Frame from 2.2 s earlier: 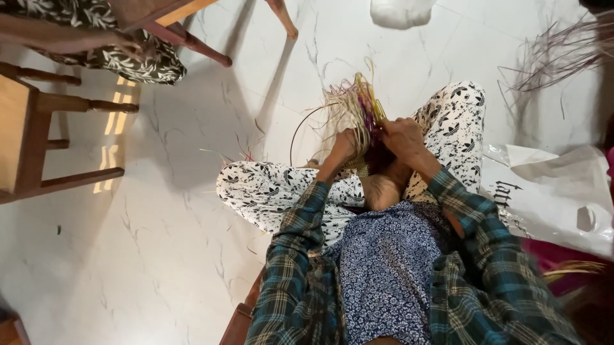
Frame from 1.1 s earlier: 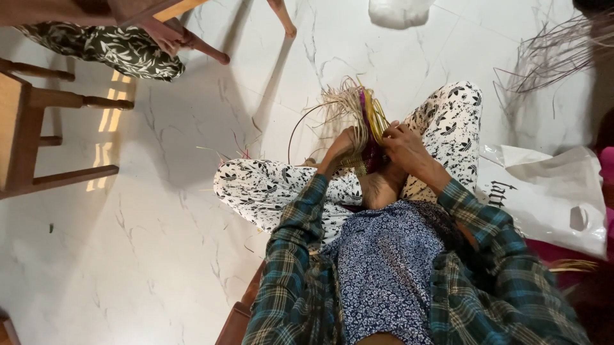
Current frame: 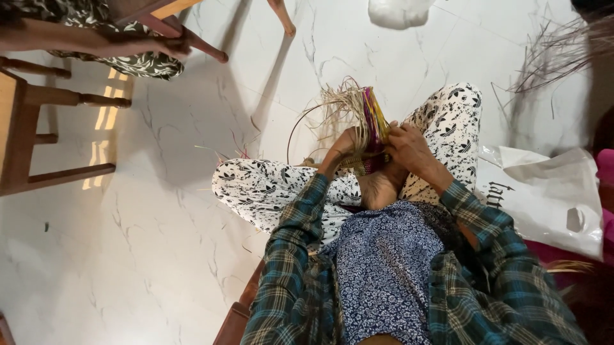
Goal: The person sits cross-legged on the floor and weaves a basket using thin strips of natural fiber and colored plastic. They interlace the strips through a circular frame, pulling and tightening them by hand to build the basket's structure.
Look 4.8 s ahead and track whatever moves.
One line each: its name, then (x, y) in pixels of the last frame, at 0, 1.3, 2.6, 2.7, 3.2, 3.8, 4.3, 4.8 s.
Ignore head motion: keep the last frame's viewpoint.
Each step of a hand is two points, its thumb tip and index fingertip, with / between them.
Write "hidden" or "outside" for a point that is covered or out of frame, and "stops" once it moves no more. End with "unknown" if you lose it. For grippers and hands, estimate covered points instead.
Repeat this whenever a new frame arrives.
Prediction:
left hand: (373, 142)/(372, 145) (372, 140)/(369, 138) (368, 135)/(368, 142) (372, 138)/(370, 142) (369, 125)/(374, 133) (372, 132)/(372, 136) (374, 135)/(372, 136) (378, 141)/(373, 137)
right hand: (383, 149)/(389, 145) (383, 137)/(390, 131) (382, 148)/(387, 142) (385, 144)/(388, 141) (383, 138)/(389, 130) (385, 134)/(388, 131) (387, 144)/(386, 142) (387, 136)/(388, 129)

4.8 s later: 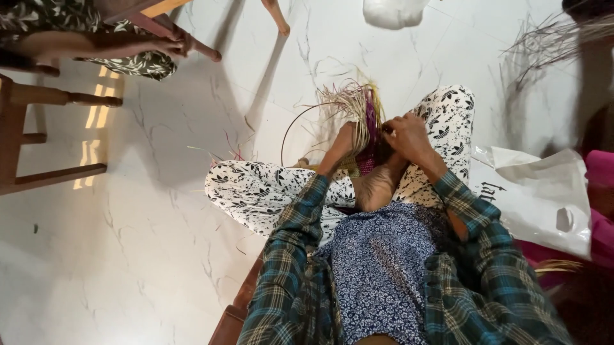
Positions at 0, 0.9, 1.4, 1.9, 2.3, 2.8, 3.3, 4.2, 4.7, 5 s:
partly woven basket with cream, purple and yellow strips: (364, 138) (363, 139) (365, 140) (367, 141) (365, 139) (364, 138) (362, 135) (360, 132) (343, 127) (342, 129)
left hand: (376, 141)/(371, 138) (371, 142)/(364, 136) (371, 142)/(364, 137) (373, 135)/(366, 135) (367, 133)/(363, 129) (368, 132)/(367, 134) (360, 115)/(361, 122) (344, 106)/(351, 98) (349, 99)/(341, 94) (346, 91)/(339, 93)
right hand: (385, 136)/(386, 129) (383, 141)/(387, 134) (383, 130)/(387, 124) (392, 143)/(394, 142) (385, 128)/(386, 123) (384, 145)/(387, 140) (382, 127)/(382, 121) (379, 111)/(375, 98) (349, 128)/(365, 93) (346, 119)/(356, 113)

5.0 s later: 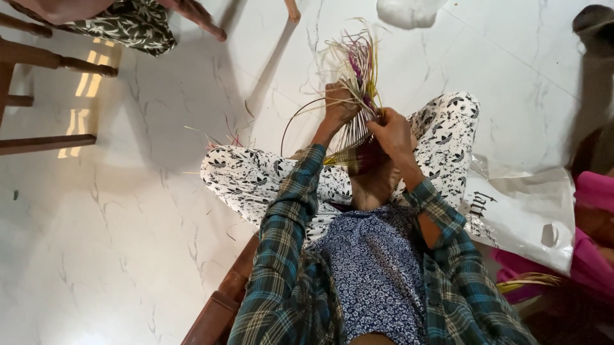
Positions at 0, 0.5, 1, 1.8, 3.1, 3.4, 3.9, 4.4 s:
partly woven basket with cream, purple and yellow strips: (355, 134) (358, 139) (364, 142) (368, 145) (365, 151) (367, 152) (369, 145) (371, 146)
left hand: (363, 96)/(355, 97) (354, 94)/(352, 96) (349, 85)/(351, 83) (323, 46)/(302, 27) (386, 148)/(395, 140) (381, 130)/(384, 123) (386, 122)/(385, 118) (380, 122)/(379, 118)
right hand: (361, 126)/(371, 120) (373, 155)/(381, 148) (384, 182)/(399, 184) (416, 191)/(419, 203) (398, 137)/(395, 134) (389, 133)/(389, 134) (393, 132)/(389, 132) (388, 124)/(389, 129)

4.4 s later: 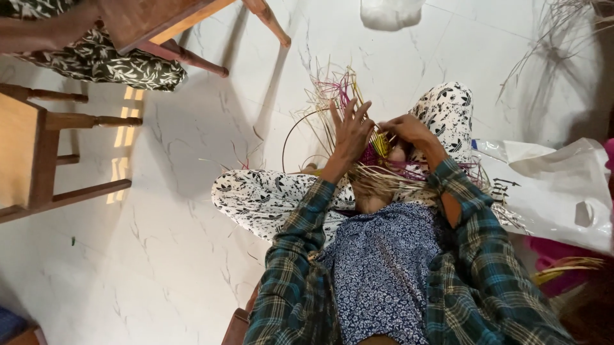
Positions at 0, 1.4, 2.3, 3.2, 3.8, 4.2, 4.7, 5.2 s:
left hand: (372, 126)/(369, 123) (373, 144)/(378, 137) (368, 139)/(366, 136) (369, 133)/(378, 123) (373, 101)/(356, 92) (376, 140)/(373, 136) (370, 131)/(366, 128) (374, 134)/(370, 126)
right hand: (380, 128)/(383, 132) (384, 132)/(383, 133) (380, 137)/(382, 138) (406, 105)/(410, 105) (482, 69)/(477, 70) (391, 122)/(391, 120) (370, 137)/(381, 136) (377, 127)/(388, 136)

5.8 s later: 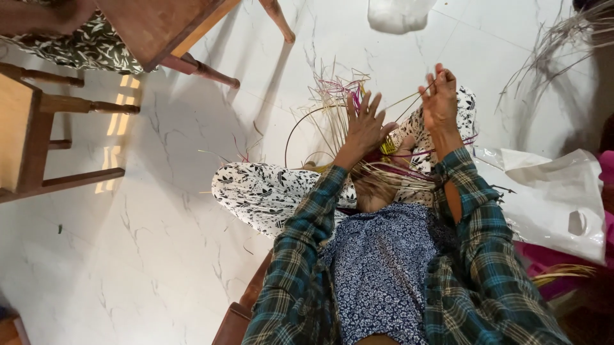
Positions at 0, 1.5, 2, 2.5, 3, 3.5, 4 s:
partly woven basket with cream, purple and yellow strips: (369, 151) (367, 152) (368, 150) (370, 150) (370, 153) (355, 153) (356, 153)
left hand: (398, 123)/(384, 111) (371, 142)/(369, 138) (380, 135)/(376, 128) (371, 133)/(379, 124) (402, 130)/(405, 126) (321, 163)/(322, 162) (320, 167)/(321, 169)
right hand: (443, 72)/(441, 69) (386, 134)/(388, 136) (385, 132)/(389, 138) (391, 119)/(391, 122) (467, 52)/(476, 35) (380, 131)/(381, 131) (381, 133)/(378, 127)

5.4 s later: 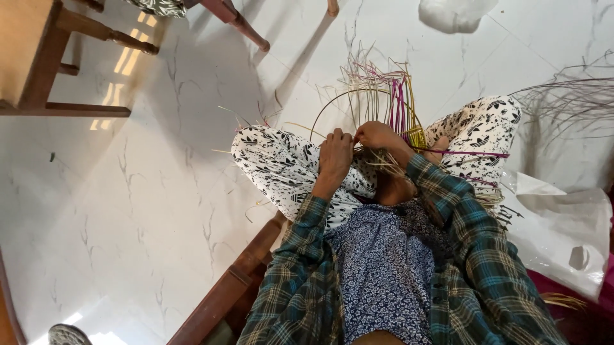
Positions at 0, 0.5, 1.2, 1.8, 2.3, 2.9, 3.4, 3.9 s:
partly woven basket with cream, purple and yellow strips: (386, 146) (384, 146) (380, 145) (386, 146) (394, 148) (396, 149) (396, 148) (402, 147)
left hand: (351, 143)/(348, 142) (357, 149)/(358, 146) (354, 149)/(357, 144) (355, 155)/(358, 147) (364, 156)/(363, 153) (362, 155)/(360, 149) (305, 149)/(304, 152) (262, 127)/(261, 130)
right hand: (359, 142)/(356, 142) (373, 139)/(376, 138) (357, 136)/(357, 138) (365, 108)/(366, 76) (425, 132)/(426, 130) (425, 133)/(425, 129) (347, 160)/(342, 162) (353, 157)/(342, 149)

